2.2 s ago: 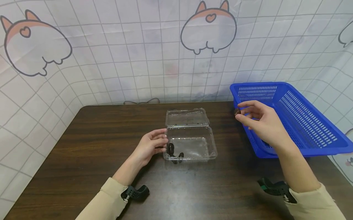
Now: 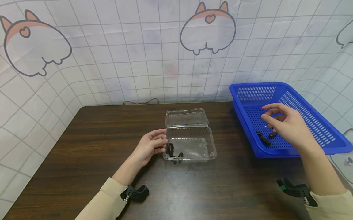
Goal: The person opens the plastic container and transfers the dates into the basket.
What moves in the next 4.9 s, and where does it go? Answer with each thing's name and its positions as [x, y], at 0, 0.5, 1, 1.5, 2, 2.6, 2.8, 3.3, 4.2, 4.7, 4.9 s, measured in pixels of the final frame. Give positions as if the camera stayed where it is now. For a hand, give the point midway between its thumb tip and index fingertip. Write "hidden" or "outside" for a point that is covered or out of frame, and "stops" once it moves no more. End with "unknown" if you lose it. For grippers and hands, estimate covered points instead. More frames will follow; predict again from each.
right hand: [258, 112] [241, 111] [214, 118] [196, 131] [185, 142] [179, 149] [179, 149] [181, 152] [180, 154] [178, 151] [179, 150]

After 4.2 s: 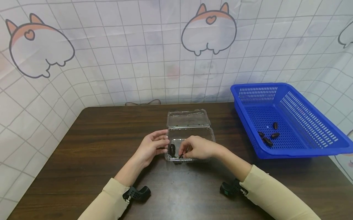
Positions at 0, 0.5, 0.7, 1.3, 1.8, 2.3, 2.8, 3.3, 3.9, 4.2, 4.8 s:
dark brown date: [181, 157] [181, 155] [181, 155] [184, 150] [189, 142] [196, 136] [205, 132] [217, 126] [230, 121] [235, 120] [245, 118]
right hand: [181, 154] [180, 151] [181, 150] [184, 145] [189, 138] [196, 132] [205, 128] [217, 122] [230, 118] [235, 116] [246, 114]

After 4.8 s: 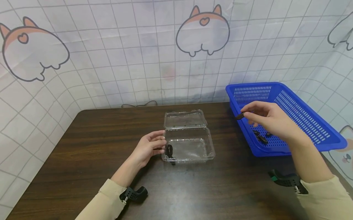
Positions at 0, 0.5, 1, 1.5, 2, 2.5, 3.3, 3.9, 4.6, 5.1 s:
dark brown date: [240, 117] [248, 114] [255, 115] [261, 140] hidden hidden hidden hidden hidden hidden
right hand: [240, 113] [249, 112] [255, 112] [253, 111] [237, 110] [226, 113] [198, 129] [184, 136] [174, 143] [169, 147]

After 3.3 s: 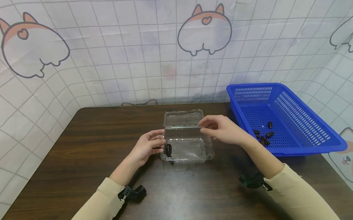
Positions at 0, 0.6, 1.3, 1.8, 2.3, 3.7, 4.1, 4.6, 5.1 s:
dark brown date: [168, 149] [168, 149] [168, 149] [168, 149] [168, 149] [168, 149] [168, 149] [170, 144] [179, 137]
right hand: [198, 128] [185, 136] [173, 143] [169, 146] [168, 147] [168, 147] [167, 147] [169, 142] [177, 136]

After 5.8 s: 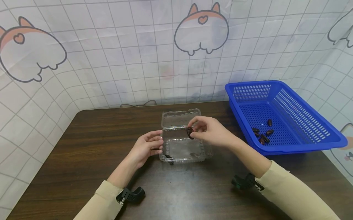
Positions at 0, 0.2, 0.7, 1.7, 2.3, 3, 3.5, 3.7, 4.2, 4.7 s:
dark brown date: [190, 133] [194, 133] [205, 128] [232, 116] [246, 114] [256, 114] hidden hidden hidden hidden
right hand: [188, 131] [192, 131] [203, 126] [229, 114] [243, 111] [252, 112] [245, 112] [235, 112] [201, 122] [182, 138]

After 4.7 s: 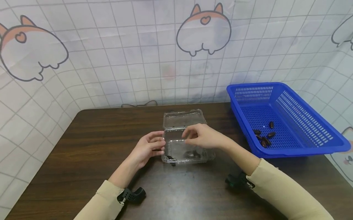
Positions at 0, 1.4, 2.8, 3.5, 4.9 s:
dark brown date: [172, 160] [171, 158] [179, 151] [195, 141] [239, 120]
right hand: [183, 139] [169, 156] [177, 149] [192, 139] [235, 119]

